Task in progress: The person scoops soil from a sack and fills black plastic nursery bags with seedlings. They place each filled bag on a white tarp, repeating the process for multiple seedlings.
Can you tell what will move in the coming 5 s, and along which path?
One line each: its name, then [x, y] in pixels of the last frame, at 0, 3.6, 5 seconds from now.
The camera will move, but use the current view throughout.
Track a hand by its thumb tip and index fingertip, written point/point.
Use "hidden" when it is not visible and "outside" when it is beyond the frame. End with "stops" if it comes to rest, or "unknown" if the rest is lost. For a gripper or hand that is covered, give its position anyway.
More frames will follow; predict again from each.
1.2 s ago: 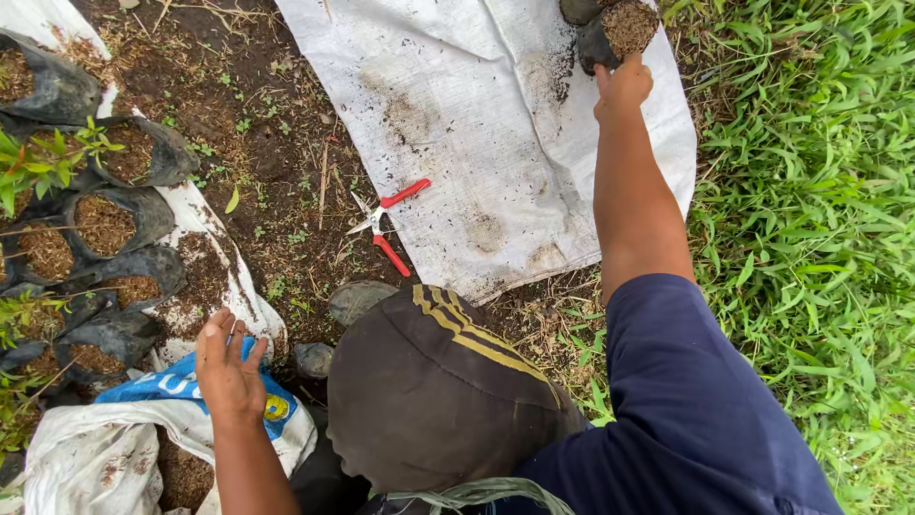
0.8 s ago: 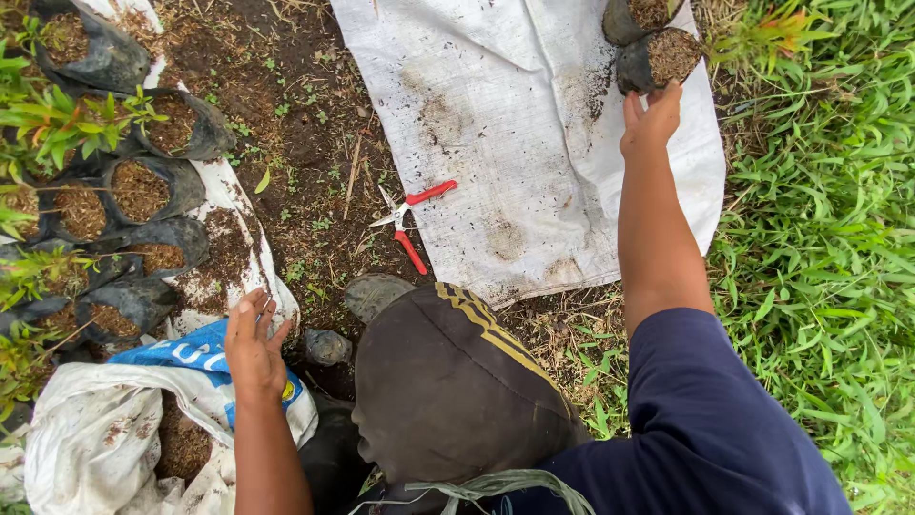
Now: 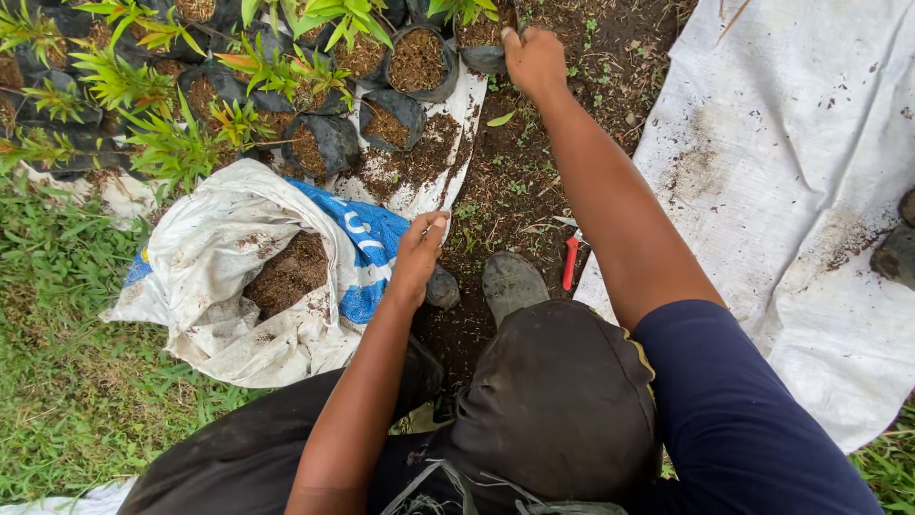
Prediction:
black nursery bag with leafy seedling: [486, 36] [534, 165] [534, 165]
left hand: [440, 221]/[447, 217] [530, 131]/[528, 70] [593, 52]/outside
right hand: [495, 8]/[511, 38] outside unknown

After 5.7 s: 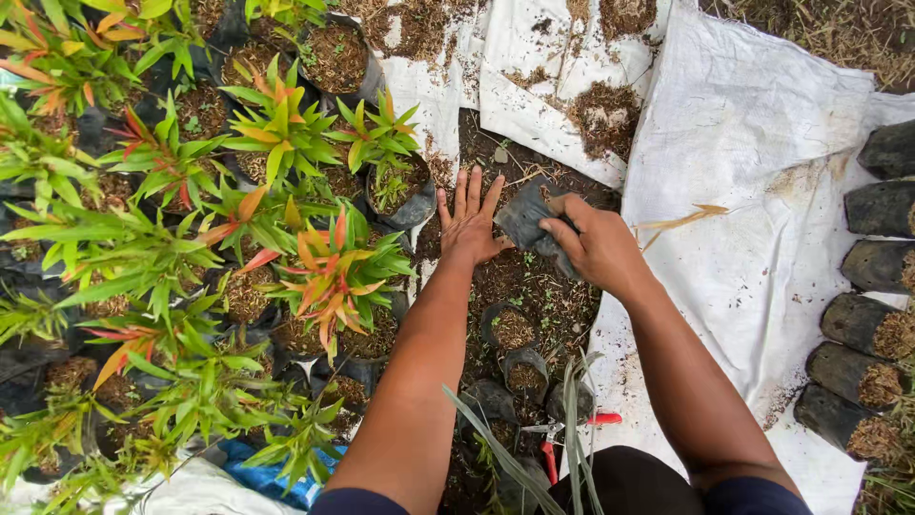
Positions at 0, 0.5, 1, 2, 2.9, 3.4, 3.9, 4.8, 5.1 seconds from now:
black nursery bag with leafy seedling: [489, 412] [489, 412] [489, 412] [489, 412] hidden hidden [512, 434] [484, 421] [487, 406]
small black soil bag: [529, 215] [542, 266] outside outside outside outside outside stops
left hand: [509, 245]/[499, 176] [482, 305]/[478, 274] [405, 485]/[441, 426] outside/[450, 512] outside [362, 514]/[376, 507] [499, 443]/[493, 426] [475, 416]/[466, 391] [472, 411]/[468, 390]
right hand: [545, 224]/[554, 210] [554, 296]/[560, 263] outside outside/[438, 511] [401, 465]/[352, 466] unknown

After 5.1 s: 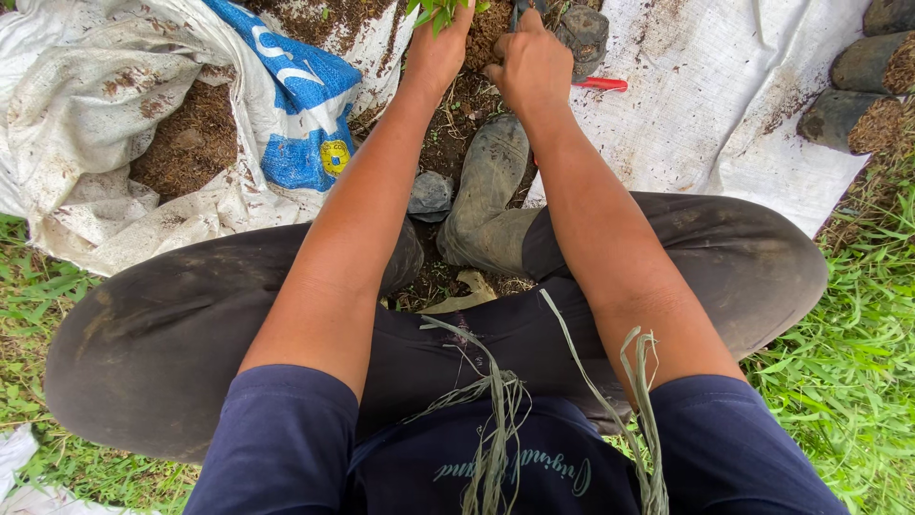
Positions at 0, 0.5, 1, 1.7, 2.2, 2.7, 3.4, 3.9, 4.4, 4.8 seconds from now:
black nursery bag with leafy seedling: [489, 26] [500, 29] [482, 37] outside [84, 147] [112, 165] [195, 127] [200, 100] [203, 101] [182, 98]
left hand: outside [491, 0]/outside [455, 26]/[448, 42] outside outside/[41, 125] [23, 209]/[55, 169] [75, 144]/[117, 110] [82, 128]/[140, 105] [87, 119]/[148, 98] [75, 118]/[140, 98]
right hand: [486, 66]/[499, 49] [495, 101]/[497, 85] [504, 22]/[511, 37] outside [111, 94]/[127, 89] [184, 162]/[145, 99] [249, 136]/[225, 100] [66, 63]/[41, 44] [144, 89]/[127, 62] [78, 112]/[58, 82]

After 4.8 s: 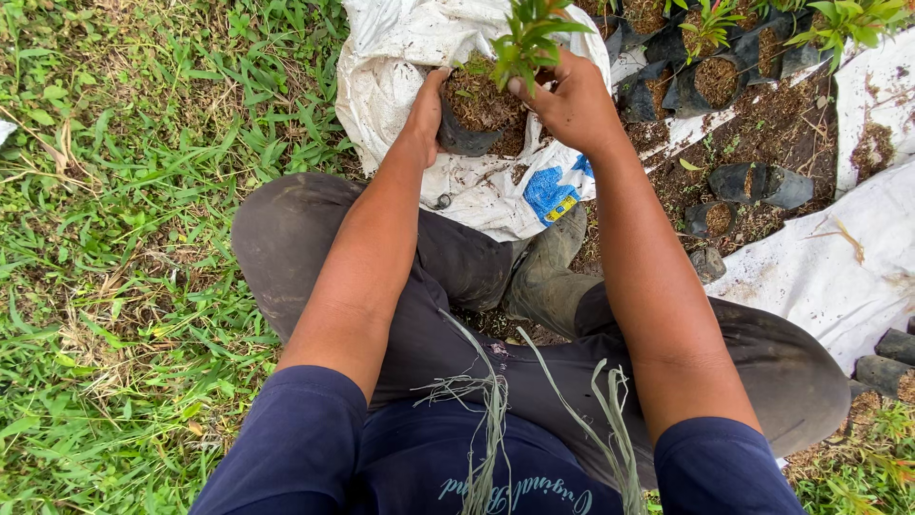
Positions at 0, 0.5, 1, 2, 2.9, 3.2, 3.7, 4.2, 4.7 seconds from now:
black nursery bag with leafy seedling: [479, 107] [474, 101] [482, 116] [695, 218] [727, 478] [725, 460] stops
black nursery bag with small seedling: [648, 93] [648, 93] [648, 93] [648, 93] [648, 93] [648, 93] [648, 93] [644, 153] [639, 160]
left hand: [445, 66]/[459, 84] [440, 62]/[472, 76] [449, 65]/[463, 82] [671, 143]/[656, 127] [541, 146]/[525, 144] [570, 177]/[555, 175] [586, 182]/[576, 187] [606, 164]/[589, 152] [614, 152]/[603, 148]
right hand: [512, 89]/[515, 67] [468, 106]/[478, 90] [515, 95]/[506, 67] [773, 239]/[741, 239] [743, 497]/[730, 483] [710, 420]/[696, 408] [637, 178]/[650, 164] [622, 179]/[630, 181] [647, 171]/[662, 174]

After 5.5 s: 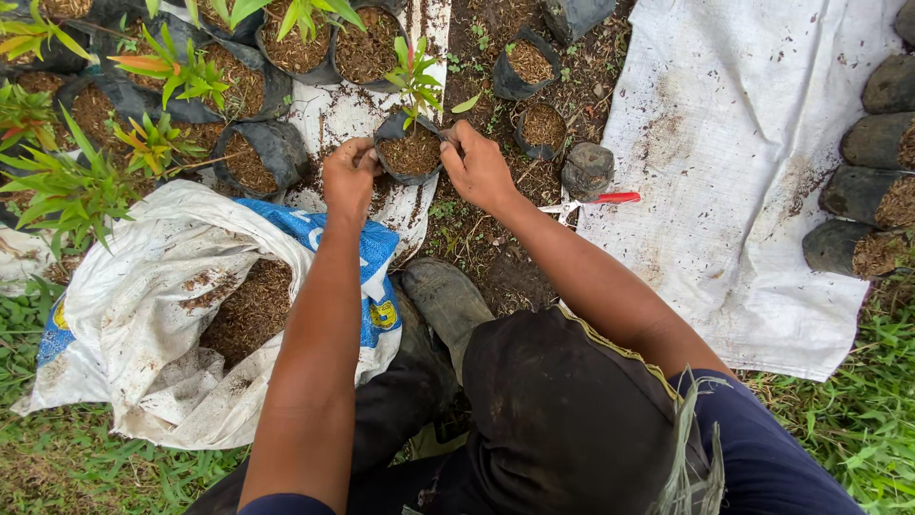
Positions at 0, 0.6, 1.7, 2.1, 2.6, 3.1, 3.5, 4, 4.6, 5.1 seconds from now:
black nursery bag with small seedling: [410, 149] [405, 143] [379, 118] [379, 118] [379, 118] [379, 118] [379, 118] [379, 118] [391, 118] [390, 124]
small black soil bag: [525, 66] [512, 69] [408, 190] [393, 185] [393, 191] [389, 182] [355, 199] [402, 212] [486, 158] [497, 122]
left hand: [375, 150]/[379, 137] [389, 148]/[369, 110] [355, 178]/[398, 158] [397, 190]/[355, 157] [395, 196]/[370, 177] [388, 192]/[363, 172] [307, 214]/[326, 187] [354, 214]/[379, 195] [376, 126]/[373, 92] [371, 168]/[390, 137]
right hand: [444, 144]/[455, 144] [504, 50]/[511, 43] [428, 162]/[437, 166] [411, 134]/[372, 144] [408, 134]/[386, 149] [408, 135]/[372, 138] [421, 122]/[384, 122] [428, 151]/[413, 138] [481, 149]/[463, 129] [397, 124]/[388, 107]

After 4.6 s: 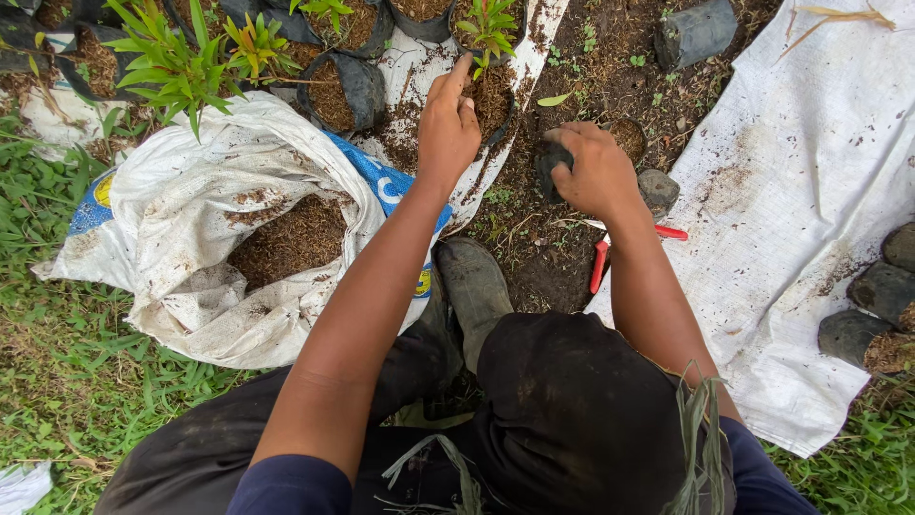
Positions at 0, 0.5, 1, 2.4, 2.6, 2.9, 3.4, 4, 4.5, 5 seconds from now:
black nursery bag with small seedling: [486, 103] [483, 109] [478, 121] [476, 85] [476, 85] [476, 85] [476, 85] [476, 85] [476, 85] [483, 109]
small black soil bag: [555, 167] [579, 135] [579, 135] [579, 135] [579, 135] [579, 135] [579, 135] [579, 135] [579, 135] hidden
white and blue soil sack: [246, 232] [246, 232] [246, 232] [308, 212] [309, 222] [294, 227] [263, 243] [249, 244] stops
left hand: [464, 106]/[472, 73] [445, 146]/[474, 120] [453, 112]/[472, 93] [351, 315]/[359, 309] [356, 321]/[364, 312] [297, 260]/[273, 215] [203, 190]/[180, 149] [234, 219]/[251, 187] [409, 115]/[429, 89] [446, 130]/[465, 108]
right hand: [559, 158]/[548, 134] [486, 110]/[484, 91] [506, 126]/[499, 117] [318, 256]/[284, 216] [328, 267]/[312, 235] [327, 251]/[305, 194] [339, 214]/[320, 193] [275, 190]/[276, 197] [481, 121]/[470, 129] [477, 62]/[469, 57]

